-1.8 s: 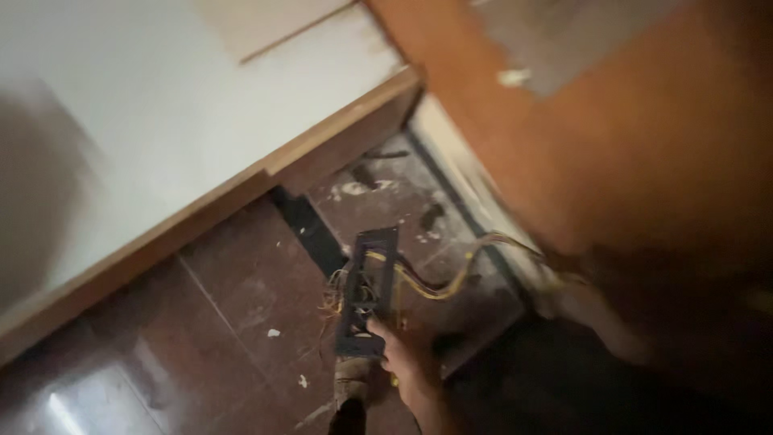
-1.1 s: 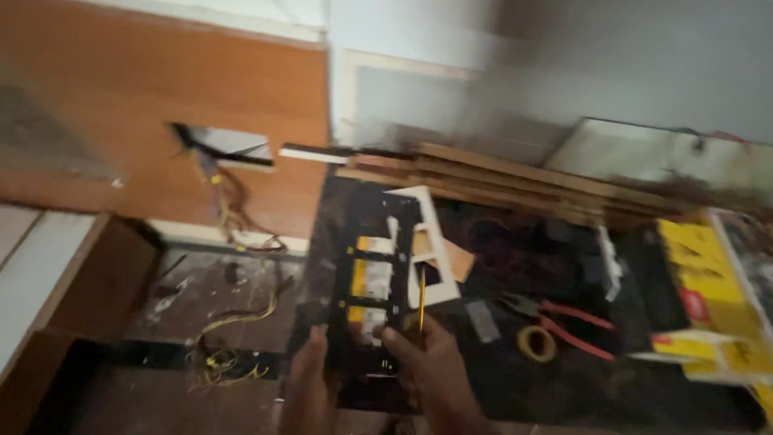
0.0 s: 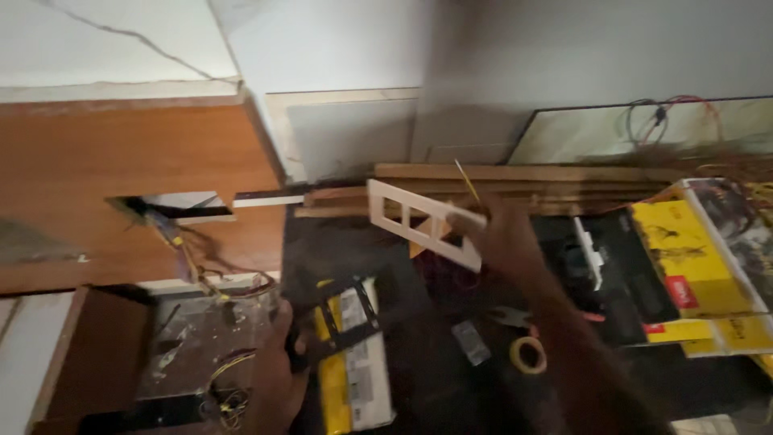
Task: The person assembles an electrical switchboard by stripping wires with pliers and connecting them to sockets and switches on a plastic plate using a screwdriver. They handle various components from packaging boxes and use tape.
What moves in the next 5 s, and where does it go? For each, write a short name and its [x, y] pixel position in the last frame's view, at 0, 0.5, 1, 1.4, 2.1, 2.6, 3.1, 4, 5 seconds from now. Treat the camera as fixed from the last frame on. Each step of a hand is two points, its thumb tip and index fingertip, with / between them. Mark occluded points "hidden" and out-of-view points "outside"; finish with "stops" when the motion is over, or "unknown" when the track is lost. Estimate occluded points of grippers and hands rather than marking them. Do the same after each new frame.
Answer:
black switchboard mounting frame: [332, 324] [435, 297] [425, 292] [397, 342] [417, 304] [459, 286] [488, 308] [513, 311] [513, 311]
yellow screwdriver: [472, 190] [523, 195] [481, 275] [462, 317] [503, 300] hidden hidden [591, 261] [651, 240]
white three-window cover plate: [424, 225] [420, 205] stops
yellow GM cardboard box: [676, 262] [676, 262] [676, 262] [676, 262] [676, 262] [676, 262] [699, 255] [592, 248] [534, 266]
left hand: [287, 311]/[299, 323] [367, 280]/[370, 305] [352, 292]/[361, 306] [340, 319]/[348, 324] [368, 322]/[340, 290] [386, 297]/[361, 272] [409, 307]/[377, 283] [552, 279]/[533, 265] [468, 282]/[475, 270]
right hand: [452, 223]/[462, 220] [506, 224]/[509, 219] [469, 297]/[463, 296] [454, 340]/[459, 336] [485, 317]/[491, 308] [653, 271]/[649, 262] [666, 274]/[704, 283] [562, 295]/[587, 242] [607, 255]/[587, 250]

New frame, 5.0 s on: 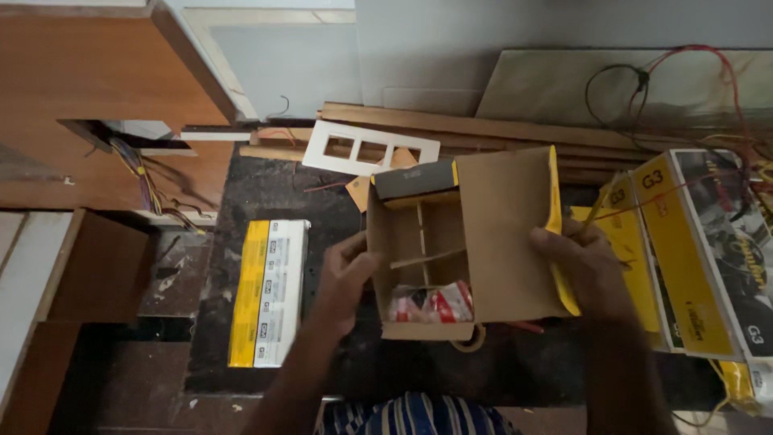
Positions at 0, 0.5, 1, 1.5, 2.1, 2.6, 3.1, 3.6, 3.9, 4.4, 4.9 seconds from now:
yellow screwdriver: [591, 217] [456, 253] [443, 272] [433, 288] [397, 240] [386, 258] [514, 222] [476, 222] [441, 242] [434, 251] [426, 241]
yellow GM cardboard box: [429, 248] [442, 214] [410, 219] [338, 183] [393, 206] [380, 212] [163, 276] [208, 416] stops
red and clear plastic wrapper: [449, 303] [443, 278] [470, 265] [419, 306] [403, 317] stops
red and clear plastic wrapper: [406, 309] [395, 290] [385, 270] [352, 235] [376, 270] [368, 277] [442, 255] [419, 261] [406, 287] [410, 283] [403, 280]
left hand: [376, 255]/[393, 240] [406, 223]/[392, 201] [368, 218]/[349, 200] [307, 203]/[288, 196] [360, 222]/[337, 206] [345, 228]/[317, 215] [129, 324]/[134, 291] [251, 274]/[261, 264] [413, 304]/[409, 280] [422, 300]/[419, 271] [396, 281]/[397, 276]
right hand: [535, 232]/[522, 224] [454, 273]/[453, 257] [495, 251]/[482, 242] [442, 312]/[437, 299] [384, 269]/[392, 268] [378, 277]/[378, 265] [476, 252]/[473, 255] [449, 256]/[448, 259] [427, 278]/[422, 280] [427, 289]/[419, 268] [413, 286]/[405, 258]

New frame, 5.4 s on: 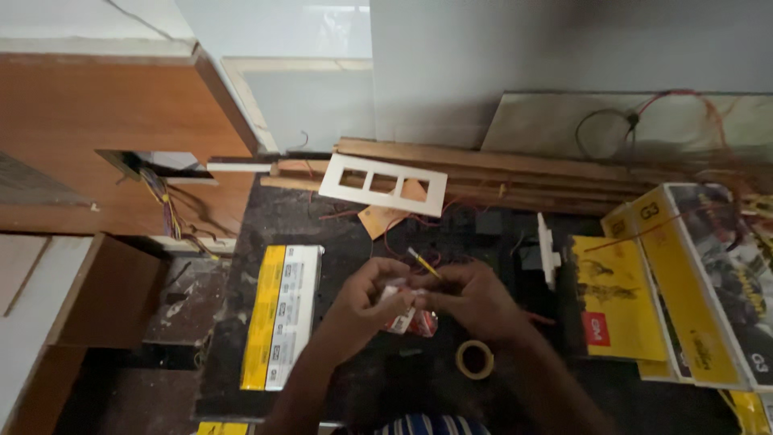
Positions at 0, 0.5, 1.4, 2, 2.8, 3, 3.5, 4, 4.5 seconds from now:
yellow screwdriver: [426, 265] [447, 242] [396, 269] [402, 260] [422, 267] [441, 259] [424, 226] [420, 219] [435, 221]
red and clear plastic wrapper: [399, 297] [411, 283] [383, 257] [373, 251] [406, 259] [411, 261] [412, 236] [414, 248] [425, 246]
left hand: [406, 294]/[406, 275] [411, 297]/[412, 280] [364, 242]/[368, 241] [357, 235]/[365, 233] [389, 247]/[397, 239] [399, 251]/[403, 249] [382, 223]/[395, 230] [397, 220]/[397, 235] [402, 233]/[402, 226]
right hand: [416, 299]/[408, 284] [428, 265]/[425, 278] [411, 287]/[402, 270] [431, 272]/[428, 263] [444, 278]/[440, 265] [457, 268]/[451, 259] [410, 255]/[417, 246] [410, 268]/[422, 257] [424, 258]/[431, 252]

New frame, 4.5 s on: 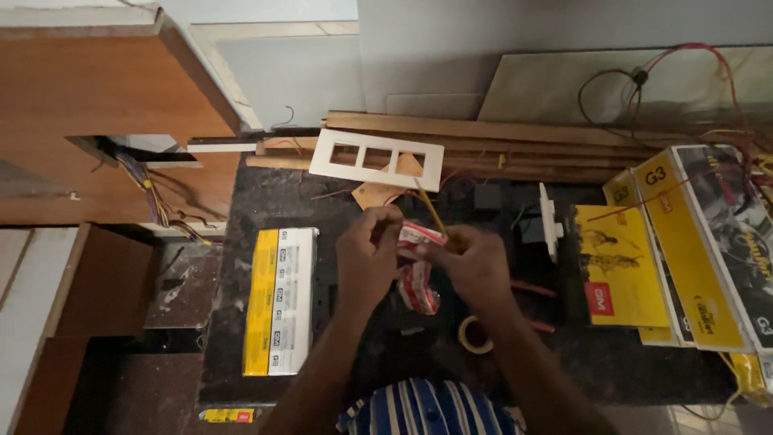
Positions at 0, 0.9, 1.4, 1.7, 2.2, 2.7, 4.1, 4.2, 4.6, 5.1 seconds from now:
yellow screwdriver: [431, 210] [508, 211] [458, 254] [428, 257] [436, 232] [412, 267] [447, 236] [442, 247] [457, 240] [476, 241]
red and clear plastic wrapper: [418, 290] [418, 290] [418, 290] [418, 286] [404, 262] [397, 255] [421, 257] [417, 272] [421, 265] [453, 276]
red and clear plastic wrapper: [419, 239] [452, 250] [529, 313] stops
left hand: [396, 222]/[396, 215] [373, 232]/[389, 232] [386, 243]/[381, 223] [371, 248]/[353, 218] [401, 256]/[409, 262] [380, 240]/[388, 238] [404, 244]/[413, 253] [401, 244]/[412, 249] [395, 238]/[402, 239] [400, 244]/[435, 257]
right hand: [419, 249]/[427, 242] [480, 248]/[477, 255] [451, 297]/[467, 275] [417, 298]/[425, 290] [423, 264]/[428, 254] [426, 273]/[427, 266] [430, 279]/[430, 270] [424, 287]/[422, 268] [444, 277]/[445, 267] [472, 272]/[473, 273]

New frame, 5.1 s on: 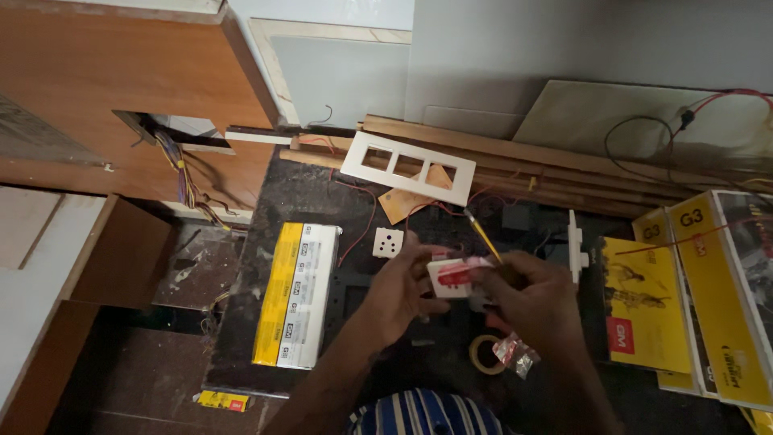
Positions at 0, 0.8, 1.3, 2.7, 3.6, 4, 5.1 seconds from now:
black switchboard mounting frame: [417, 317] [417, 317] [417, 317] [402, 291] [397, 296] [401, 292] [407, 284]
yellow screwdriver: [486, 239] [539, 267] [540, 336] [475, 235] [415, 253] [422, 261] [482, 226]
red and clear plastic wrapper: [463, 274] [508, 318] [534, 386] [590, 387] stops
red and clear plastic wrapper: [516, 350] [525, 347] [563, 401] [586, 403] stops
white socket module: [448, 278] [403, 238] [410, 251] [466, 261] [425, 264] [428, 254] [435, 263]
left hand: [408, 239]/[442, 253] [388, 234]/[402, 227] [400, 237]/[415, 235] [405, 281]/[403, 267] [408, 252]/[401, 258] [416, 262]/[407, 263] [445, 288]/[399, 262]
right hand: [480, 271]/[480, 271] [538, 312]/[527, 297] [551, 380]/[550, 382] [464, 275]/[462, 257] [415, 288]/[435, 256] [424, 280]/[443, 250] [441, 270]/[459, 262]

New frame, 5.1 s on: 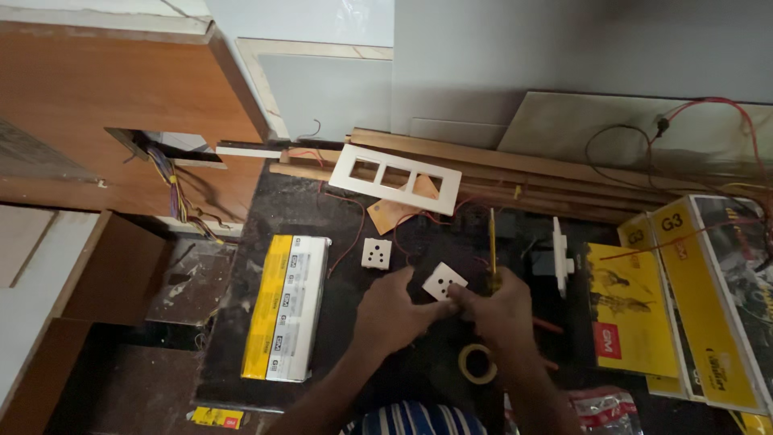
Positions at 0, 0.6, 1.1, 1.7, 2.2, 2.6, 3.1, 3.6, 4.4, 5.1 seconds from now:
black switchboard mounting frame: [417, 302] [411, 311] [418, 289] [419, 317] [404, 297] [411, 283] [455, 255] [458, 254] [459, 272] [452, 271]
yellow screwdriver: [493, 248] [469, 262] [495, 260] [418, 261] [483, 237] [474, 250] [424, 265] [424, 269] [441, 258] [436, 266]
white socket module: [376, 254] [376, 254] [389, 253] [410, 262] [468, 265] [460, 277] [423, 278] [425, 277] [421, 291] [418, 285]
white socket module: [444, 283] [441, 300] [454, 279] hidden hidden hidden [489, 237] [494, 239] [497, 262] [489, 264]
left hand: [454, 308]/[409, 279] [436, 296]/[416, 277] [401, 248]/[383, 240] [410, 266]/[400, 249] [382, 285]/[358, 273] [367, 274]/[379, 274] [390, 264]/[394, 261] [390, 264]/[395, 263] [395, 273]/[397, 268] [418, 295]/[409, 264]
right hand: [451, 290]/[469, 283] [454, 294]/[461, 300] [481, 285]/[480, 289] [409, 290]/[429, 259] [498, 267]/[472, 269] [462, 287]/[454, 271] [407, 301]/[432, 266] [410, 305]/[433, 274] [422, 284]/[435, 283] [419, 294]/[432, 281]

